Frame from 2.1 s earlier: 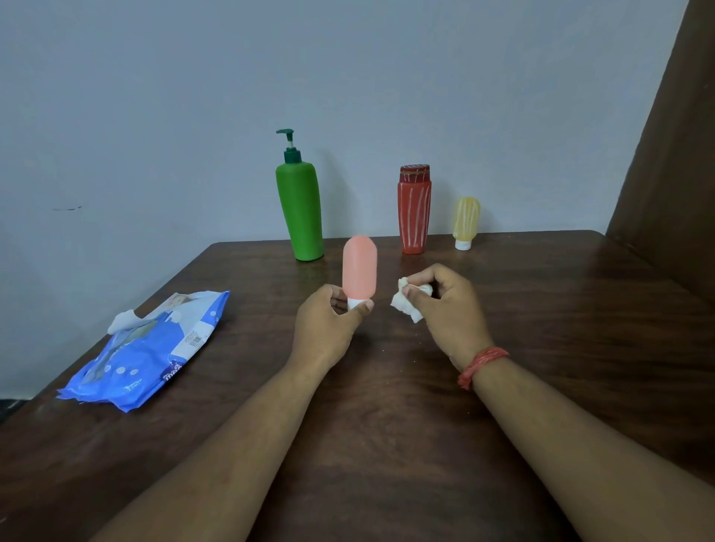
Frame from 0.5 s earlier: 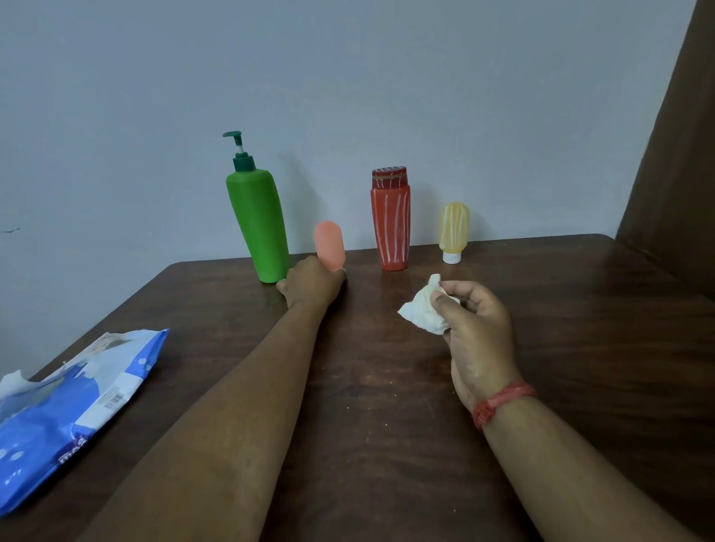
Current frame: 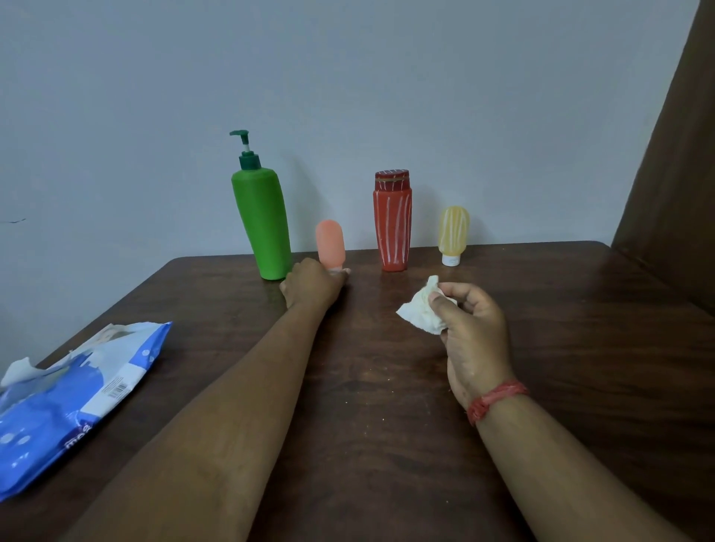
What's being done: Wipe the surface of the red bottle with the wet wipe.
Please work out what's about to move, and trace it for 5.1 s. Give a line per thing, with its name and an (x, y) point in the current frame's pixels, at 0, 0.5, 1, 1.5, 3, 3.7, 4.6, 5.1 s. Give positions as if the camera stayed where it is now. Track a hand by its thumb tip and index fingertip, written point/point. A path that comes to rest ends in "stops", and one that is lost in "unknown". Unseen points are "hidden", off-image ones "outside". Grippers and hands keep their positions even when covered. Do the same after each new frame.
red bottle with maroon cap: (393, 221) (393, 221) (394, 218) (359, 265) (369, 322) (368, 327) (380, 332) (393, 333)
white wet wipe: (422, 308) (424, 308) (426, 307) (421, 309) (402, 285) (407, 285) (415, 267) (423, 265)
left hand: (350, 269)/(325, 280) (399, 278)/(370, 257) (407, 255)/(388, 237) (378, 303)/(367, 281) (378, 368)/(371, 328) (374, 377)/(371, 333) (386, 386)/(375, 327) (392, 388)/(382, 334)
right hand: (429, 293)/(431, 288) (431, 293)/(432, 288) (437, 294)/(435, 284) (425, 303)/(430, 288) (415, 294)/(405, 284) (417, 289)/(408, 272) (436, 272)/(427, 263) (427, 270)/(427, 251)

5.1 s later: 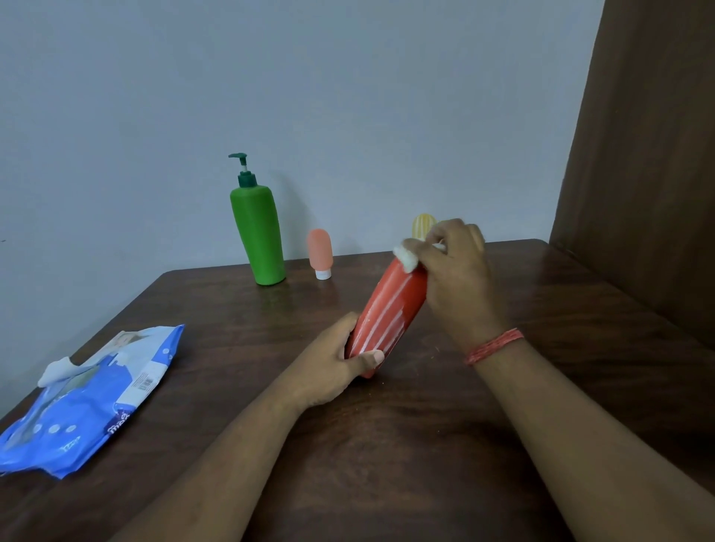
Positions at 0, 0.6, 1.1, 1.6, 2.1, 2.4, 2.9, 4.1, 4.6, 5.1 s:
red bottle with maroon cap: (390, 307) (380, 304) (353, 290) (364, 296) (346, 288) (338, 287) (339, 287) (381, 311) (383, 324) (389, 316)
white wet wipe: (407, 257) (399, 267) (366, 302) (381, 284) (356, 311) (353, 318) (344, 340) (390, 277) (385, 304) (396, 290)
left hand: (390, 352)/(375, 318) (378, 345)/(370, 318) (360, 331)/(360, 308) (365, 335)/(369, 315) (345, 315)/(354, 305) (334, 308)/(351, 305) (338, 308)/(350, 307) (378, 339)/(370, 324) stops
right hand: (410, 260)/(409, 247) (409, 267)/(408, 270) (384, 301)/(372, 299) (394, 282)/(380, 273) (367, 309)/(355, 298) (361, 316)/(349, 307) (354, 334)/(342, 327) (406, 280)/(392, 274) (395, 302)/(386, 293) (401, 295)/(396, 288)

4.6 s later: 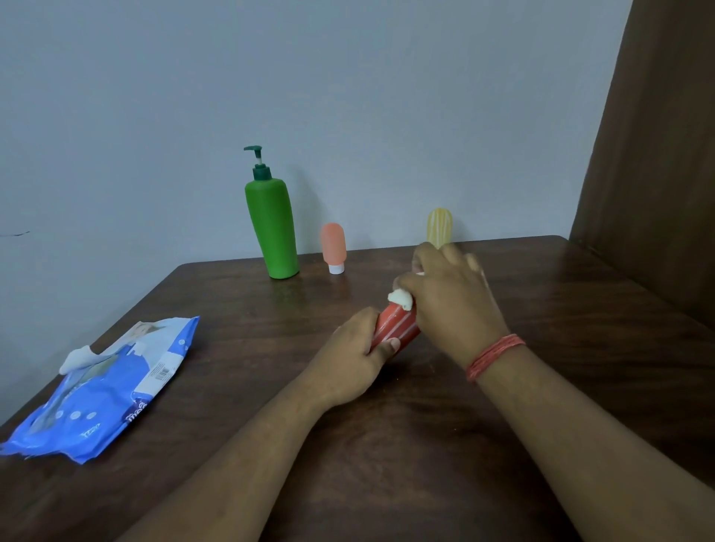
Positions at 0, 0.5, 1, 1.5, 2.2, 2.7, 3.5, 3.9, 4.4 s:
red bottle with maroon cap: (399, 318) (405, 311) (391, 291) (378, 283) (370, 277) (370, 279) (386, 279) (362, 271) (357, 272)
white wet wipe: (401, 298) (412, 285) (401, 279) (377, 304) (377, 296) (367, 314) (370, 302) (348, 337) (348, 340)
left hand: (399, 337)/(388, 327) (398, 332)/(387, 324) (380, 315)/(381, 311) (374, 307)/(375, 298) (368, 305)/(373, 294) (347, 295)/(373, 298) (369, 302)/(368, 307) (340, 291)/(362, 291) (333, 296)/(357, 295)
right hand: (412, 297)/(402, 287) (418, 290)/(413, 282) (420, 281)/(411, 286) (393, 304)/(383, 302) (393, 295)/(378, 283) (380, 310)/(370, 302) (383, 303)/(375, 293) (361, 331)/(351, 323) (357, 338)/(348, 330)

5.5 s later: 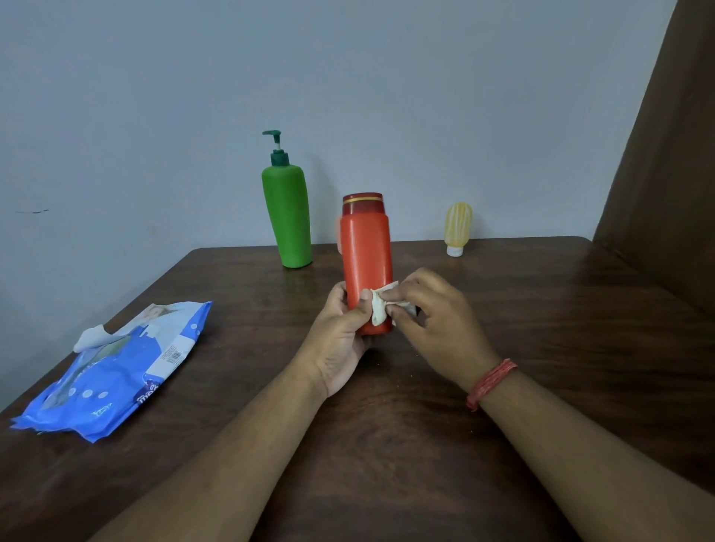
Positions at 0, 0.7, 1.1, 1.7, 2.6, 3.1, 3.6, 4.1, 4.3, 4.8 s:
red bottle with maroon cap: (366, 262) (412, 285) (409, 284) (406, 284) (415, 290) (397, 284) (398, 287) (372, 272) (386, 282) (404, 292)
white wet wipe: (380, 304) (453, 248) (444, 255) (441, 255) (471, 248) (424, 246) (413, 247) (398, 264) (408, 249) (433, 253)
left hand: (374, 290)/(375, 280) (409, 320)/(401, 292) (408, 322)/(401, 294) (404, 319)/(398, 294) (396, 321)/(394, 291) (388, 322)/(386, 285) (390, 321)/(395, 283) (387, 310)/(375, 275) (390, 318)/(387, 288) (403, 328)/(401, 297)
right hand: (391, 305)/(383, 292) (456, 246)/(453, 241) (444, 255)/(447, 247) (446, 251)/(446, 242) (453, 244)/(465, 247) (445, 253)/(430, 226) (438, 251)/(413, 224) (414, 286)/(403, 259) (421, 271)/(415, 250) (440, 258)/(430, 242)

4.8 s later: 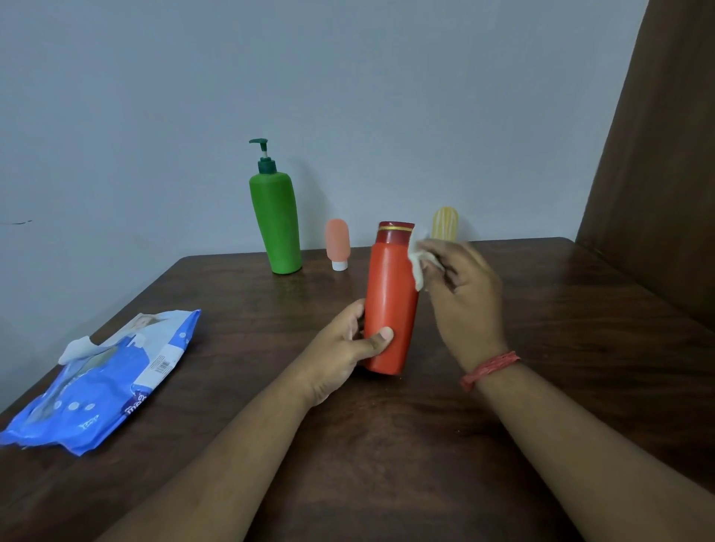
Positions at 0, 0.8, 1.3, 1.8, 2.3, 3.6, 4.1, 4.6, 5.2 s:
red bottle with maroon cap: (391, 296) (364, 282) (328, 277) (358, 270) (367, 274) (390, 273) (391, 279) (347, 272) (325, 266)
white wet wipe: (418, 257) (385, 289) (365, 320) (364, 314) (359, 314) (371, 292) (372, 288) (343, 332) (360, 316)
left hand: (391, 331)/(388, 301) (374, 311)/(369, 290) (345, 296)/(345, 288) (333, 287)/(358, 286) (325, 284)/(371, 288) (328, 280)/(386, 292) (338, 285)/(396, 299) (297, 279)/(363, 285) (288, 281)/(351, 283)
right hand: (425, 262)/(415, 247) (392, 295)/(387, 285) (369, 323)/(365, 315) (370, 317)/(363, 308) (366, 315)/(359, 312) (374, 290)/(384, 295) (372, 300)/(385, 301) (358, 343)/(336, 338) (370, 321)/(360, 314)

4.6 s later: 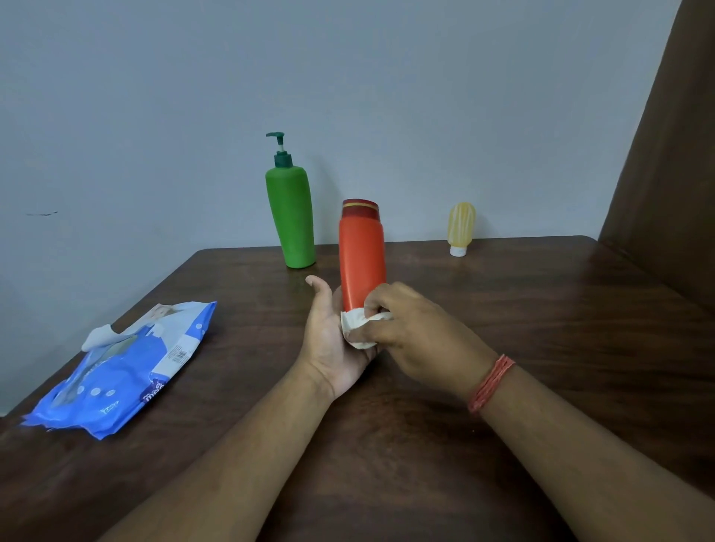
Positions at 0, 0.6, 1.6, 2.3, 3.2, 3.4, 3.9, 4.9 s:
red bottle with maroon cap: (362, 267) (340, 261) (344, 266) (350, 255) (358, 257) (357, 255) (368, 261) (394, 273)
white wet wipe: (357, 327) (374, 312) (380, 306) (373, 308) (373, 303) (384, 292) (392, 297) (415, 275)
left hand: (312, 273)/(377, 280) (303, 275)/(366, 278) (344, 262)/(380, 287) (362, 267)/(368, 278) (358, 277)/(385, 285) (363, 285)/(383, 286) (367, 292)/(385, 291) (385, 306)/(397, 301)
right hand: (372, 338)/(350, 333) (385, 316)/(374, 310) (382, 311)/(382, 301) (376, 311)/(369, 302) (384, 309)/(373, 300) (396, 298)/(388, 289) (401, 306)/(393, 296) (422, 281)/(413, 273)

